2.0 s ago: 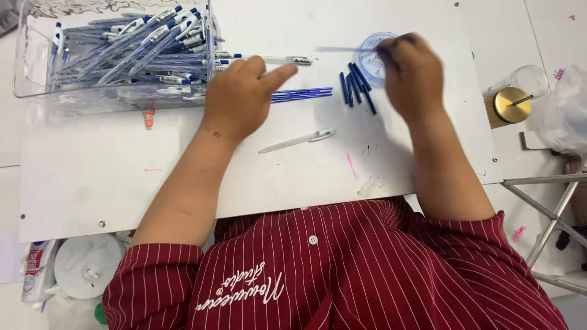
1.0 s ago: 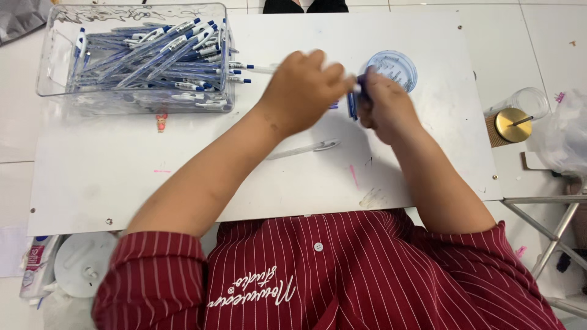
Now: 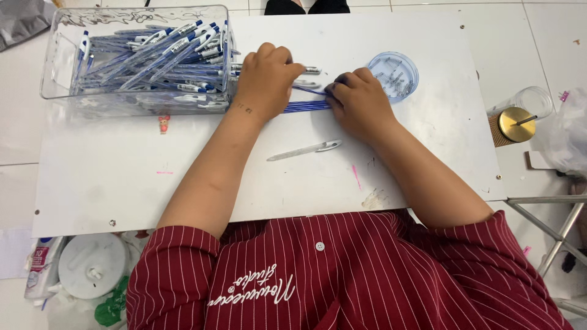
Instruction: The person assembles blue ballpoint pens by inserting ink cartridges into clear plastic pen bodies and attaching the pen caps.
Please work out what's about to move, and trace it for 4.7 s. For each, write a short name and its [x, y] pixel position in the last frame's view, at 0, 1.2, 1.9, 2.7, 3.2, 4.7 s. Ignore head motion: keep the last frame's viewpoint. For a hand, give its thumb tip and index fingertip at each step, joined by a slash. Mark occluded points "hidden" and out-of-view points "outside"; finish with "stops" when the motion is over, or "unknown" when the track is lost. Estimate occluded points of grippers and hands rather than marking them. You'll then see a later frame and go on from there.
clear pen with white clip: [275, 69] [292, 72] [307, 103] [301, 108] [282, 93] [316, 144]
thin blue ink cartridge: hidden hidden hidden [337, 101] [327, 94] [321, 96]
dark blue pen plunger: hidden hidden [356, 90] hidden hidden [374, 129]
left hand: [281, 79]/[297, 76] [284, 90]/[295, 66] [308, 107]/[330, 92] [308, 111]/[337, 101] [291, 97]/[314, 82] [324, 159]/[333, 137]
right hand: [328, 97]/[328, 89] [355, 84]/[353, 69] [379, 79]/[371, 95] [348, 103]/[342, 101] [345, 97]/[340, 88] [401, 76]/[398, 66]

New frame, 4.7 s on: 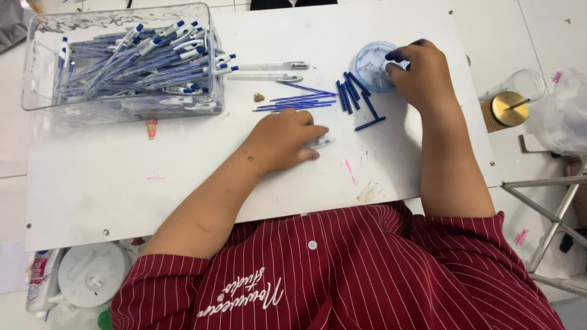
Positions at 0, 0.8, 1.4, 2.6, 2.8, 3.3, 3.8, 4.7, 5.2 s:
clear pen with white clip: hidden hidden hidden [280, 116] [252, 109] [270, 114] [249, 104] [289, 121] [280, 133]
dark blue pen plunger: hidden hidden hidden [333, 102] [374, 66] hidden hidden hidden hidden
left hand: [315, 156]/[323, 134] [262, 88]/[255, 64] [161, 53]/[163, 39] [306, 115]/[323, 102] [279, 101]/[299, 87] [294, 112]/[314, 105] [276, 93]/[289, 82] [322, 124]/[325, 121] [316, 144]/[316, 131]
right hand: [389, 66]/[387, 56] [363, 99]/[365, 94] [361, 79]/[364, 71] [336, 99]/[335, 113] [396, 59]/[396, 77] [327, 123]/[327, 102] [335, 100]/[330, 99] [353, 67]/[338, 87] [370, 74]/[372, 68]

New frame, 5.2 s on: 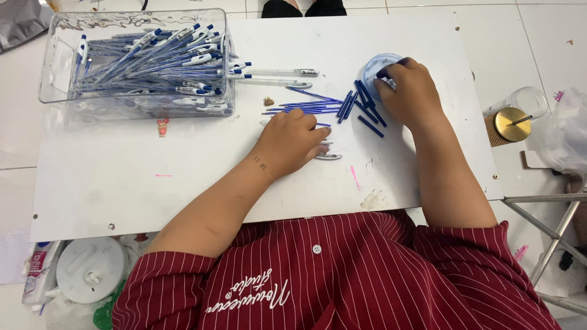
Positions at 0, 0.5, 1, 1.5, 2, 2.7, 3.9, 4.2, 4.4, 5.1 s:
clear pen with white clip: hidden hidden hidden [245, 66] [292, 114] [283, 88] [286, 93] [308, 105] [308, 106] [290, 126]
thin blue ink cartridge: hidden hidden hidden hidden hidden [325, 82] [317, 92] hidden hidden hidden
left hand: [323, 148]/[323, 135] [203, 73]/[206, 69] [205, 67]/[187, 85] [261, 62]/[259, 70] [322, 120]/[323, 114] [275, 100]/[302, 83] [306, 98]/[315, 99] [329, 117]/[331, 122] [325, 115]/[330, 121] [298, 131]/[319, 122]
right hand: [378, 82]/[381, 77] [387, 76]/[390, 80] [394, 72]/[399, 77] [361, 87]/[359, 74] [333, 122]/[333, 130] [409, 75]/[399, 73] [339, 89]/[329, 96] [345, 93]/[322, 121] [341, 96]/[326, 121] [388, 69]/[384, 65]

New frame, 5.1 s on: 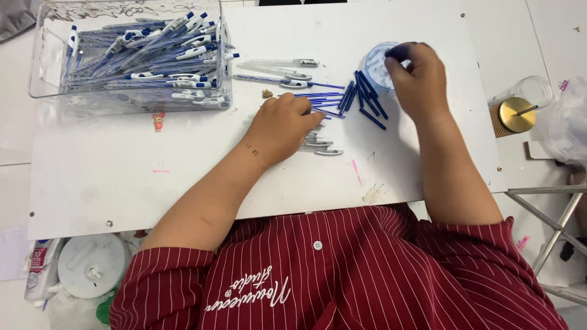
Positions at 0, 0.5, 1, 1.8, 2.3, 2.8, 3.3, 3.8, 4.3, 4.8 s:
clear pen with white clip: [272, 81] [279, 79] [289, 98] [295, 96] [277, 92] [276, 87] [297, 93] [299, 96] [297, 114] [288, 114]
left hand: [297, 125]/[319, 116] [266, 85]/[277, 80] [298, 102]/[306, 95] [307, 99]/[325, 85] [279, 98]/[312, 80] [275, 94]/[306, 78] [308, 96]/[319, 99] [318, 102]/[325, 105] [307, 116]/[322, 112] [238, 48]/[218, 44]
right hand: [390, 60]/[386, 56] [303, 85]/[308, 80] [324, 100]/[324, 96] [338, 79]/[335, 90] [379, 77]/[396, 87] [358, 77]/[353, 73] [335, 74]/[319, 99] [334, 74]/[328, 110] [390, 49]/[397, 59] [394, 47]/[401, 59]

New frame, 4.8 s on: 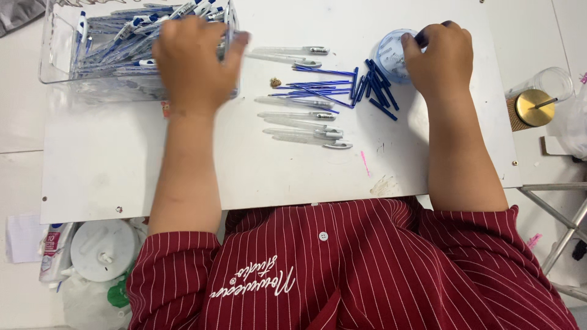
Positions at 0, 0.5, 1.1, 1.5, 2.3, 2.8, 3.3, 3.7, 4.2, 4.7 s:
clear pen with white clip: hidden hidden [242, 52] [291, 91] [275, 65] [303, 60] [301, 85] [290, 93] [282, 81] [293, 93]
thin blue ink cartridge: hidden hidden hidden hidden hidden hidden hidden hidden [327, 67] [334, 83]
dark blue pen plunger: hidden hidden hidden hidden [331, 72] [366, 54] [336, 79] [332, 86] [367, 54] hidden
left hand: [246, 36]/[227, 31] [223, 32]/[201, 70] [265, 51]/[260, 35] [323, 92]/[343, 62] [272, 57]/[263, 61] [281, 56]/[277, 41] [299, 91]/[320, 75] [303, 95]/[321, 87] [285, 91]/[317, 68] [302, 102]/[331, 82]
right hand: [408, 36]/[415, 48] [404, 40]/[429, 33] [367, 56]/[379, 28] [331, 90]/[330, 85] [332, 82]/[329, 69] [360, 61]/[359, 55] [339, 79]/[338, 73] [338, 87]/[336, 99] [391, 49]/[385, 58] [343, 88]/[345, 87]

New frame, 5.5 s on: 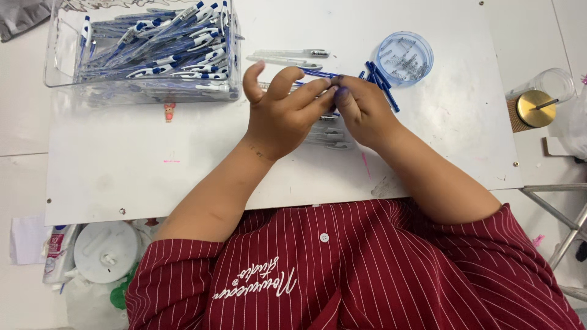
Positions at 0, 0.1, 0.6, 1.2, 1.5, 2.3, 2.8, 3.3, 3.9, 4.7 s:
clear pen with white clip: [301, 88] [300, 86] [297, 81] [300, 106] stops
clear pen with white clip: hidden hidden hidden hidden hidden hidden [214, 44] [282, 93] [289, 98] [275, 80]
left hand: [327, 91]/[333, 93] [323, 89]/[331, 93] [326, 85]/[330, 99] [312, 109]/[334, 100] [329, 126]/[322, 114] [243, 47]/[213, 89] [232, 35]/[211, 64] [346, 150]/[348, 72] [318, 97]/[330, 84] [287, 80]/[314, 67]
right hand: [339, 85]/[324, 101] [341, 83]/[326, 104] [342, 84]/[335, 108] [368, 46]/[378, 71] [394, 36]/[412, 47] [382, 50]/[395, 58] [386, 41]/[401, 36] [327, 138]/[331, 116] [334, 93]/[335, 99] [390, 71]/[385, 75]

